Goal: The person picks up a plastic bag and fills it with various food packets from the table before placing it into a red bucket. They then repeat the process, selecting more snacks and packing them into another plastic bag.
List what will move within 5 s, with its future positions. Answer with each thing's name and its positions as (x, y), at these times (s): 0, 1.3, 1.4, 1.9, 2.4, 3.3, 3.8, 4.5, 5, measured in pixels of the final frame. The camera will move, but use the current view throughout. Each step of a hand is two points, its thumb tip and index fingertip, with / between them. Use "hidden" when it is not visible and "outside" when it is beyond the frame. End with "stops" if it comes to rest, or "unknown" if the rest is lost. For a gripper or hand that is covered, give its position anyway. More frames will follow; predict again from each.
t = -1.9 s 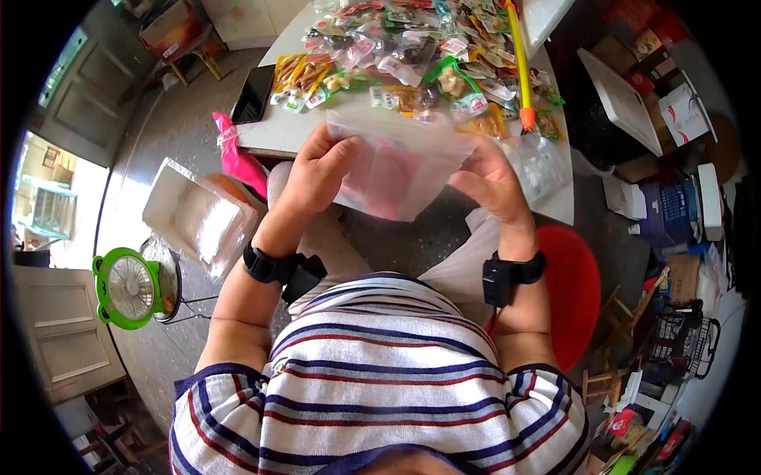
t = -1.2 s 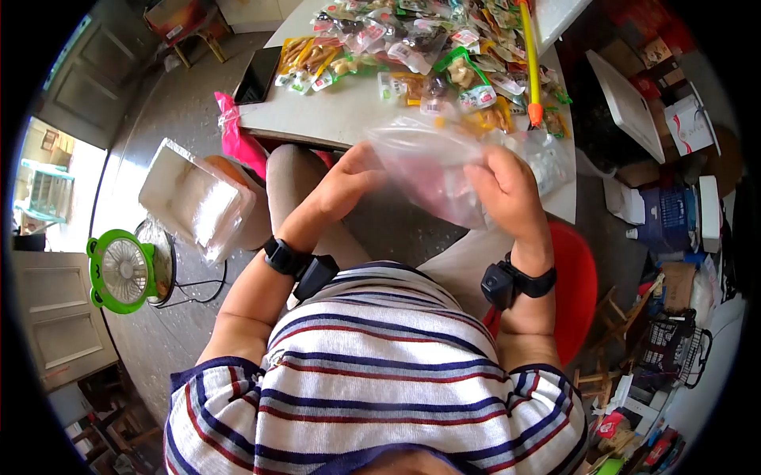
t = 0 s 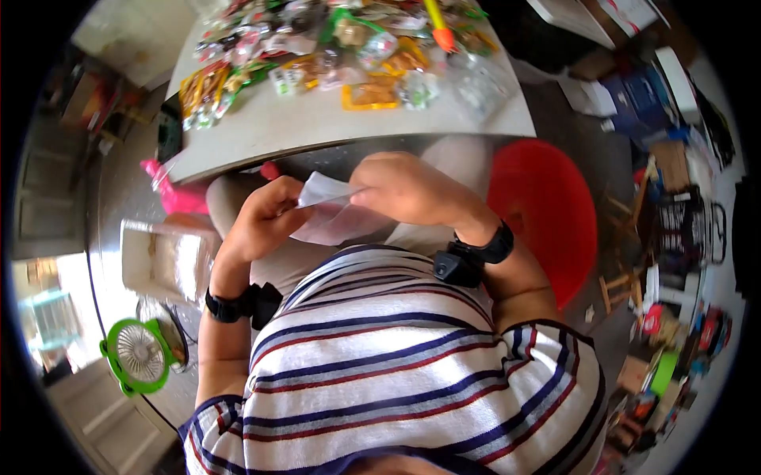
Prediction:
clear plastic bag with red packets: (337, 211) (517, 198) (502, 194) hidden hidden hidden hidden (491, 188) (491, 188)
clear plastic bag: hidden hidden hidden hidden (187, 269) (188, 265) (204, 175) (232, 115) (211, 96)
yellow snack packet: (383, 94) (383, 94) (383, 94) (383, 94) (383, 94) (383, 94) (383, 94) (383, 94) (350, 119)
left hand: (308, 211)/(311, 201) (310, 206)/(310, 201) (304, 203)/(304, 200) (182, 243)/(175, 239) (191, 272)/(186, 271) (175, 274)/(174, 277) (224, 210)/(220, 220) (233, 139)/(231, 140) (207, 118)/(206, 108)
right hand: (359, 204)/(360, 191) (524, 207)/(521, 206) (517, 202)/(515, 201) (501, 144)/(506, 136) (463, 142)/(463, 132) (381, 142)/(379, 135) (264, 180)/(265, 169) (290, 121)/(295, 108) (362, 145)/(357, 110)

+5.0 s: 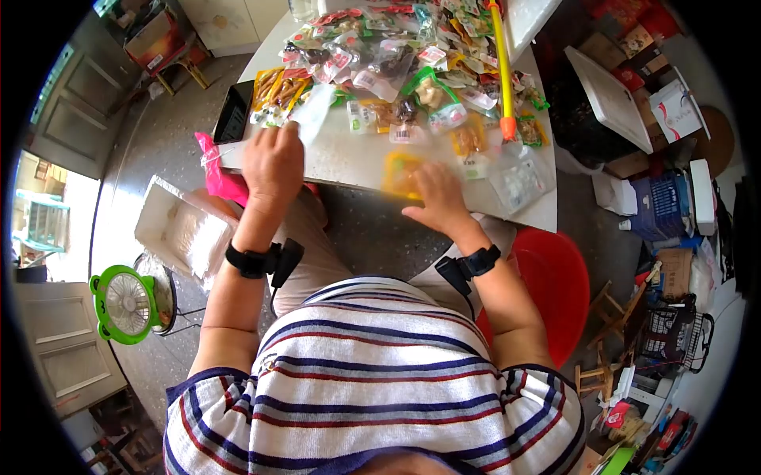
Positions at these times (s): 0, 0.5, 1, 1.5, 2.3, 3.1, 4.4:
clear plastic bag: (303, 119) (328, 144) (331, 146) (332, 146) (332, 145) (332, 146) (329, 155)
yellow snack packet: (407, 176) (415, 179) (411, 193) (383, 166) (340, 142) stops
yellow snack packet: (470, 145) (470, 145) (470, 145) (470, 145) (470, 145) (433, 162) (436, 177)
left hand: (293, 137)/(296, 128) (368, 177)/(364, 171) (370, 178)/(371, 166) (387, 182)/(383, 172) (367, 180)/(373, 165) (365, 182)/(369, 168) (489, 461)/(527, 472)
right hand: (412, 205)/(418, 174) (433, 179)/(435, 170) (416, 182)/(418, 184) (412, 177)/(415, 163) (383, 162)/(379, 159) (425, 187)/(435, 158) (456, 189)/(455, 173)

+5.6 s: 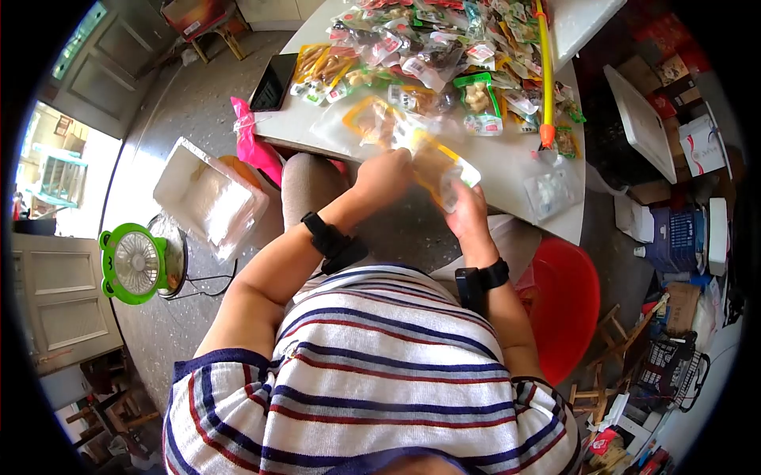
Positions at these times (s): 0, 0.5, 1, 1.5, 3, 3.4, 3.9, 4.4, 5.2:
clear plastic bag: (372, 131) (377, 133) (375, 129) (361, 122) (382, 127) (391, 141) stops
yellow snack packet: (441, 169) (395, 137) (383, 130) hidden hidden hidden hidden hidden hidden
yellow snack packet with white top: (414, 100) (414, 100) (414, 100) (427, 105) (457, 199) (456, 188) (432, 164) (408, 142) (396, 141)
left hand: (405, 168)/(399, 169) (395, 182)/(393, 183) (408, 160)/(402, 154) (418, 117)/(414, 96) (384, 169)/(380, 163) (407, 178)/(400, 177) (414, 187)/(413, 177) (411, 195)/(417, 180) (394, 194)/(402, 176)
right hand: (453, 177)/(454, 162) (426, 168)/(420, 165) (449, 134)/(452, 130) (473, 124)/(476, 127) (485, 205)/(484, 196) (483, 198)/(483, 192) (459, 176)/(450, 164) (429, 162)/(425, 160) (450, 163)/(456, 148)

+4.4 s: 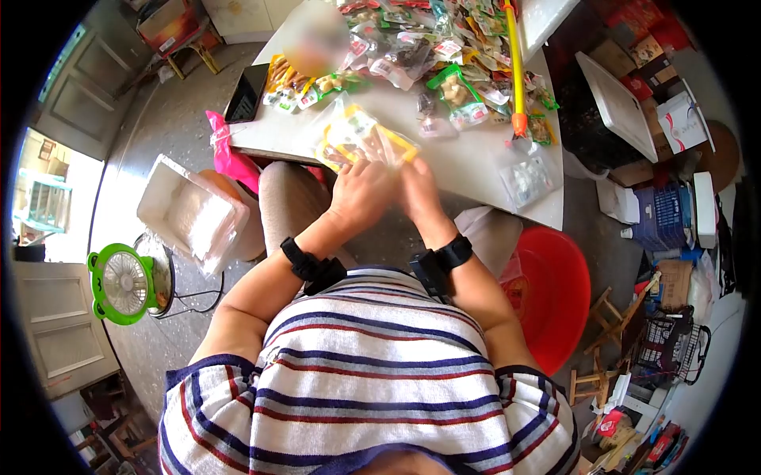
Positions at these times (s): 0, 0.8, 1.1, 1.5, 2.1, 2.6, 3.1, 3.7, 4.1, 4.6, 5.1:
clear plastic bag: (363, 140) (358, 143) (358, 141) (393, 168) (532, 264) (542, 296) (553, 283) hidden hidden hidden hidden
yellow snack packet with white top: (379, 141) (368, 141) (365, 138) (392, 181) (505, 262) hidden hidden hidden hidden hidden hidden
left hand: (385, 192)/(390, 177) (369, 193)/(375, 175) (351, 175)/(360, 159) (358, 131)/(366, 122) (409, 199)/(416, 195) (362, 237)/(361, 230) (357, 230)/(357, 226) (340, 210)/(341, 205) (218, 202)/(214, 196) (209, 230)/(208, 231) (182, 204)/(188, 205)
right hand: (401, 159)/(397, 158) (422, 159)/(427, 143) (415, 151)/(413, 144) (458, 152)/(458, 140) (557, 266)/(557, 268) (550, 301)/(551, 303) (557, 290)/(557, 289) (522, 258)/(520, 255) (533, 239)/(534, 234) (517, 219)/(519, 213) (428, 187)/(428, 182)

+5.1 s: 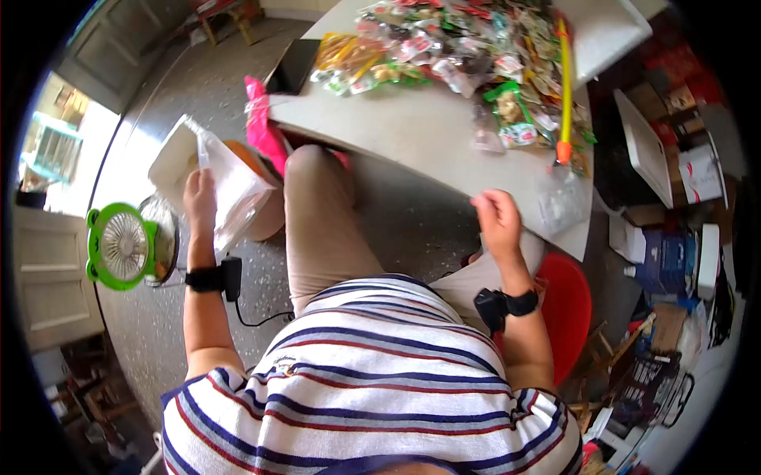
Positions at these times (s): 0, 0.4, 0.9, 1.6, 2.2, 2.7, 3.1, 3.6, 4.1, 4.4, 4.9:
clear plastic bag: (232, 184) (368, 120) (395, 129) (405, 131) (411, 102) (334, 30) (439, 128) (452, 126) (465, 135) (466, 136) (441, 128)
clear dark-snack packet with red-white label: (486, 128) (486, 128) (486, 128) (481, 120) (461, 147) (480, 159) (507, 186) (519, 206) (490, 189) (476, 168) (457, 151)
left hand: (205, 171)/(211, 173) (376, 153)/(373, 154) (416, 163)/(411, 137) (409, 168)/(411, 165) (374, 93)/(373, 91) (302, 30)/(302, 23) (430, 164)/(429, 160) (468, 165)/(463, 164) (465, 165)/(462, 162) (466, 168)/(462, 164) (443, 159)/(439, 155)
right hand: (481, 200)/(481, 196) (399, 148)/(397, 153) (434, 148)/(427, 151) (472, 134)/(485, 123) (455, 184)/(468, 167) (496, 171)/(494, 164) (546, 193)/(540, 183) (559, 217)/(552, 206) (527, 195)/(522, 187) (509, 175)/(505, 168) (489, 158)/(483, 152)

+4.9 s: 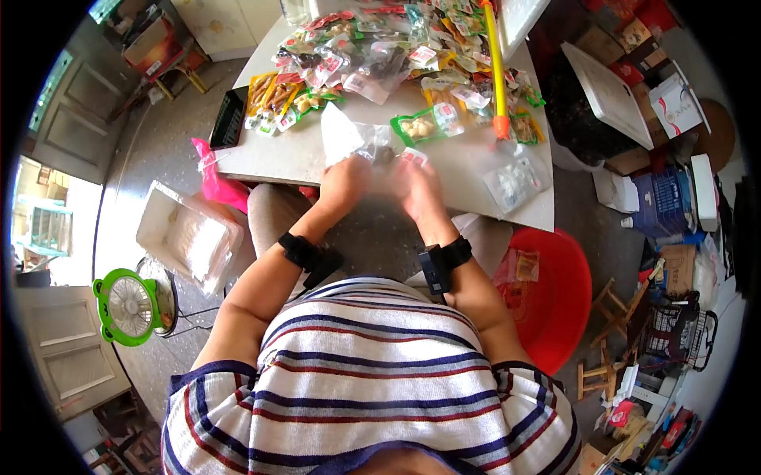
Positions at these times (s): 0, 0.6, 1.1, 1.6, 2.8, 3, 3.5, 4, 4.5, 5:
clear plastic bag: (359, 142) (365, 155) (361, 152) (359, 136) (361, 148) (354, 146) (363, 146) (361, 147) (344, 155) (337, 152)
clear dark-snack packet with red-white label: (390, 157) (388, 157) (386, 154) (387, 148) (382, 152) (374, 151) (377, 150) (371, 150) (366, 158) (355, 154)
left hand: (368, 172)/(365, 168) (325, 155)/(319, 138) (376, 177)/(366, 161) (383, 168)/(384, 164) (382, 184)/(381, 178) (381, 185)/(381, 178) (371, 189)/(362, 156) (368, 187)/(356, 164) (367, 206)/(366, 198) (378, 191)/(365, 183)
right hand: (412, 158)/(406, 153) (415, 157)/(408, 152) (411, 153)/(402, 150) (411, 150)/(404, 147) (403, 161)/(400, 160) (394, 158)/(393, 157) (403, 160)/(403, 157) (396, 165)/(397, 158) (385, 167)/(381, 158) (383, 170)/(377, 167)

